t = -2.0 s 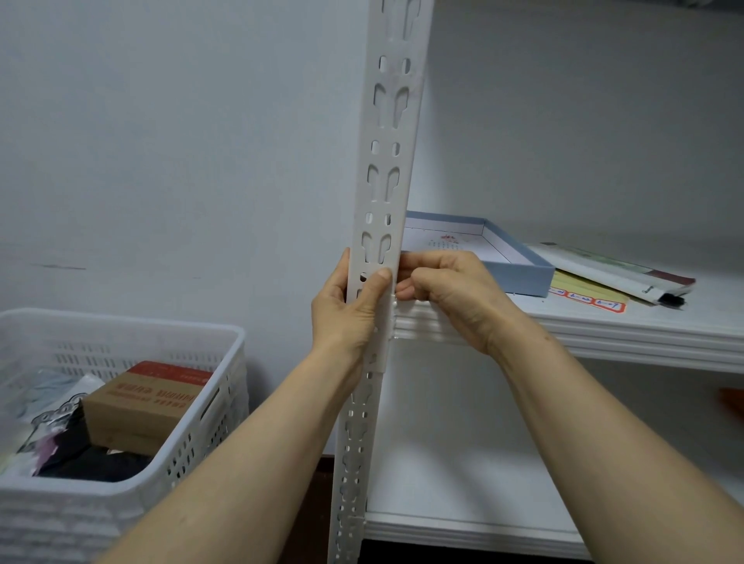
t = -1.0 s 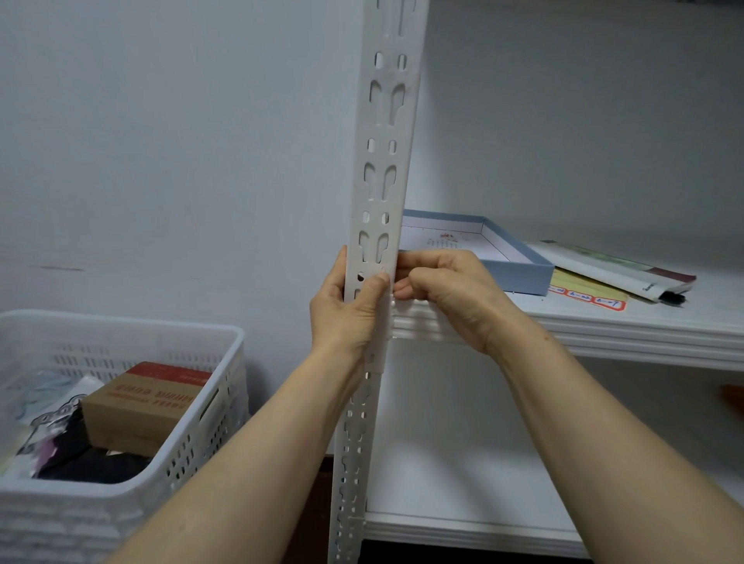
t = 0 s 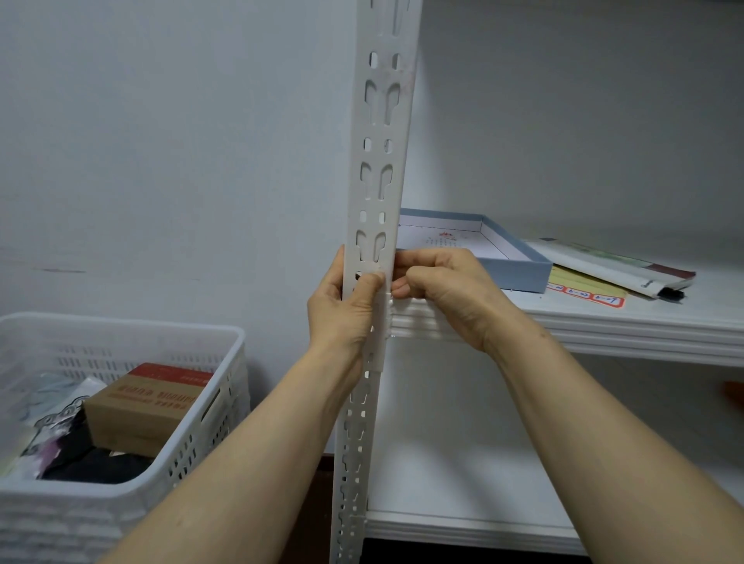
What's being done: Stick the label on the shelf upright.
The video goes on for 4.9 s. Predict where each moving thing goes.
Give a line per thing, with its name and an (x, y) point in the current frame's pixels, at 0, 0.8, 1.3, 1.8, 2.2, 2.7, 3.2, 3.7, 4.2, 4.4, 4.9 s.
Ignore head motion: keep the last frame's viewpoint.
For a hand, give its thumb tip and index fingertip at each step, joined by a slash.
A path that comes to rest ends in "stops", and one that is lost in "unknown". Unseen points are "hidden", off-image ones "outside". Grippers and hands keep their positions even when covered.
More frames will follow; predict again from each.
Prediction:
left hand: (378, 275)/(373, 246) (374, 272)/(368, 245) (376, 265)/(380, 256) (381, 261)/(384, 253) (379, 266)/(385, 252) (381, 274)/(381, 247) (383, 267)/(383, 248) (381, 273)/(373, 242) (384, 268)/(376, 243) (381, 270)/(375, 244) (379, 277)/(377, 241)
right hand: (404, 291)/(373, 266) (382, 275)/(371, 257) (390, 281)/(369, 257) (391, 282)/(370, 257) stops

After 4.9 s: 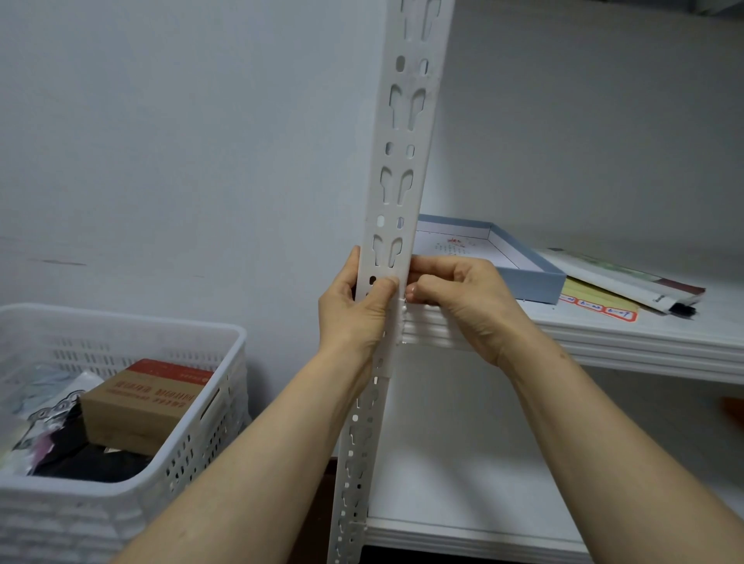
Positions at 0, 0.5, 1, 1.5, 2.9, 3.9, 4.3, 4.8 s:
left hand: (393, 283)/(391, 246) (389, 284)/(387, 247) (349, 285)/(336, 263) (443, 292)/(450, 286) (492, 216)/(494, 227) (470, 226)/(475, 209) (464, 225)/(469, 211) (513, 203)/(517, 200)
right hand: (409, 293)/(385, 266) (408, 294)/(384, 267) (409, 290)/(415, 279) (443, 299)/(451, 290) (518, 229)/(497, 220) (507, 236)/(493, 220) (534, 188)/(504, 215) (536, 191)/(492, 212)

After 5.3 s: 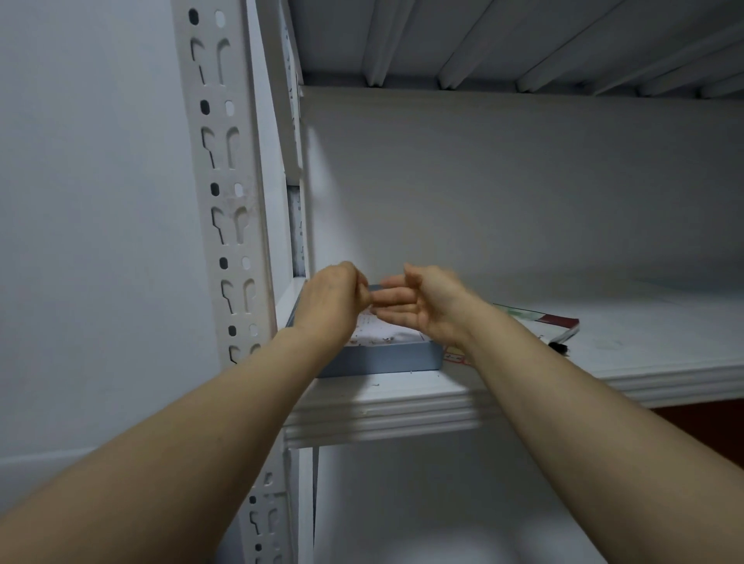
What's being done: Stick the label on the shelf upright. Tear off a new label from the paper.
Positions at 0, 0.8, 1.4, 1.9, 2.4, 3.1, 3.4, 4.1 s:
yellow label sheet: (456, 356) (456, 356) (482, 356) (468, 345) (510, 295) (441, 270) (431, 245) (379, 290)
left hand: (357, 281)/(359, 279) (372, 315)/(367, 315) (420, 317)/(422, 303) (419, 318)/(426, 320) (421, 304)/(438, 295) (427, 225)/(429, 245) (403, 255)/(406, 243) (383, 257)/(367, 225)
right hand: (399, 269)/(378, 287) (412, 305)/(393, 293) (461, 356)/(462, 341) (481, 344)/(470, 334) (525, 263)/(521, 251) (463, 224)/(443, 222) (455, 227)/(454, 252) (455, 239)/(491, 187)

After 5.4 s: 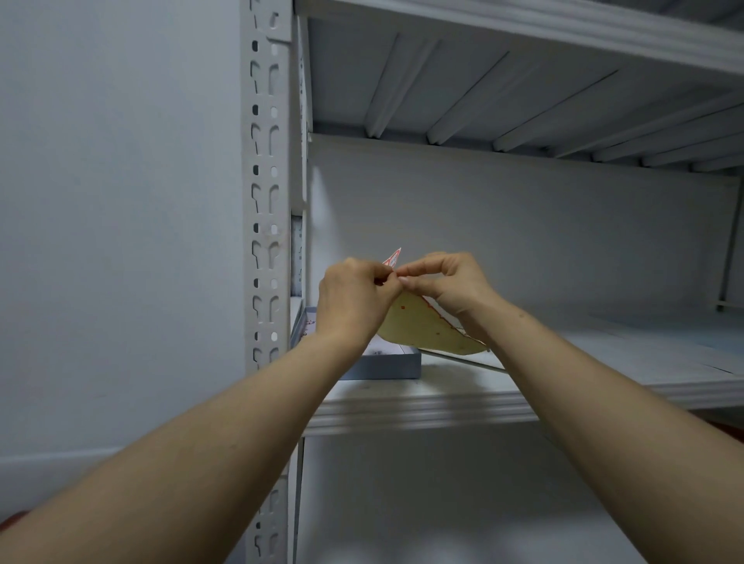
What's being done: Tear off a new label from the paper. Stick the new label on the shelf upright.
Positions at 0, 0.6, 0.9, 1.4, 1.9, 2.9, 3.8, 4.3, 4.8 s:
yellow label sheet: (421, 322) (423, 328) (423, 326) (435, 327) (428, 311) (420, 353) stops
small red-bordered label: hidden hidden hidden (393, 261) (397, 261) hidden (404, 273) (348, 293) (307, 338)
left hand: (399, 269)/(397, 269) (400, 269)/(395, 266) (401, 271)/(394, 269) (396, 268)/(397, 273) (389, 273)/(397, 275) (408, 286)/(414, 286) (397, 274)/(395, 289) (336, 300)/(339, 311) (293, 341)/(292, 354)
right hand: (395, 281)/(392, 267) (394, 279)/(394, 278) (395, 279)/(396, 277) (401, 276)/(404, 276) (422, 270)/(427, 271) (430, 282)/(427, 304) (405, 262)/(409, 271) (382, 276)/(376, 281) (314, 333)/(315, 344)

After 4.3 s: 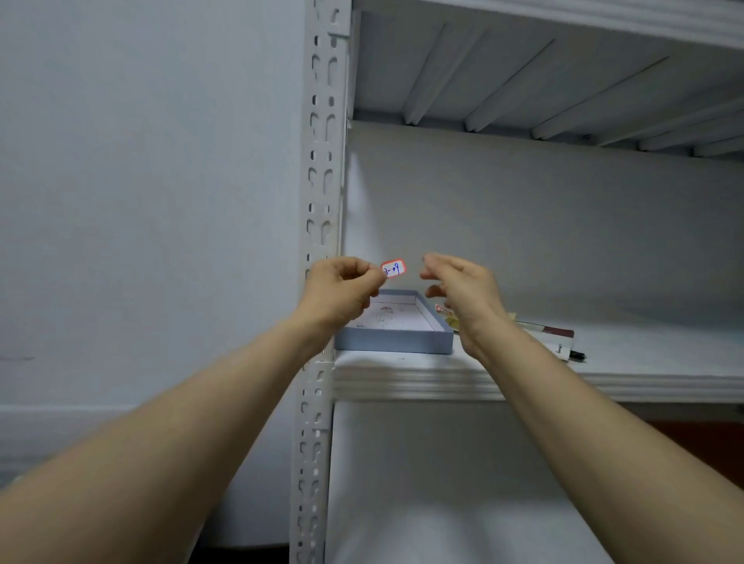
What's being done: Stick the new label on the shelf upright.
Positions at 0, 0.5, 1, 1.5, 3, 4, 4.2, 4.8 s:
small red-bordered label: (393, 269) (355, 307) (352, 321) (328, 350) (321, 344) stops
left hand: (381, 274)/(385, 284) (342, 309)/(343, 320) (273, 314)/(284, 309) (306, 352)/(304, 325) (300, 346)/(317, 330) (317, 337)/(316, 326) stops
right hand: (424, 255)/(418, 259) (361, 302)/(362, 313) (360, 321)/(359, 333) (329, 343)/(333, 349) (323, 337)/(328, 352) (326, 337)/(330, 353) (328, 341)/(332, 349) (313, 341)/(324, 327)

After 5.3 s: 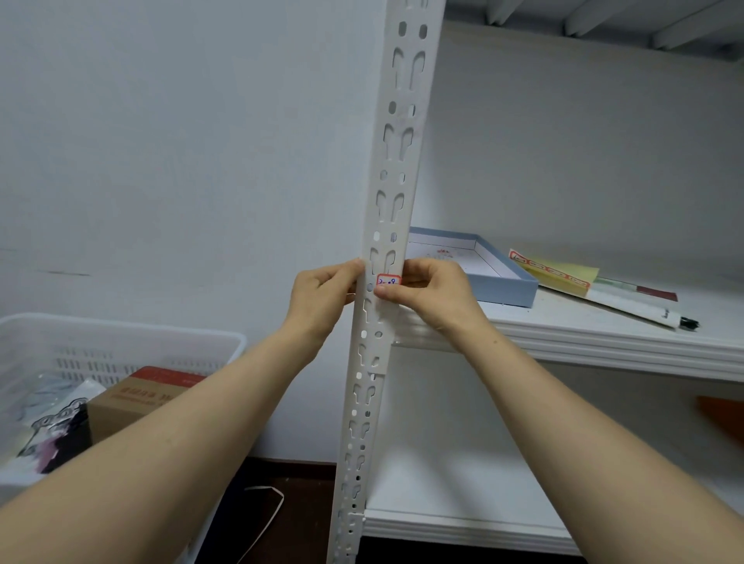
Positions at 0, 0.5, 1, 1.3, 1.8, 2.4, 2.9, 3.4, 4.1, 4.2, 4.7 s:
left hand: (361, 262)/(376, 275) (363, 264)/(376, 271) (382, 274)/(382, 261) (374, 273)/(384, 270) (383, 273)/(380, 268) (381, 279)/(374, 259) (387, 282)/(379, 260) (385, 272)/(382, 265) (382, 285)/(374, 262) (382, 289)/(373, 261) (431, 271)/(435, 226)
right hand: (377, 288)/(380, 274) (393, 291)/(385, 270) (386, 277)/(380, 269) (382, 272)/(382, 279) (392, 276)/(381, 271) (383, 285)/(379, 272) (389, 283)/(379, 271) (389, 272)/(383, 280) (390, 291)/(381, 274) (405, 298)/(381, 275) (511, 229)/(493, 213)

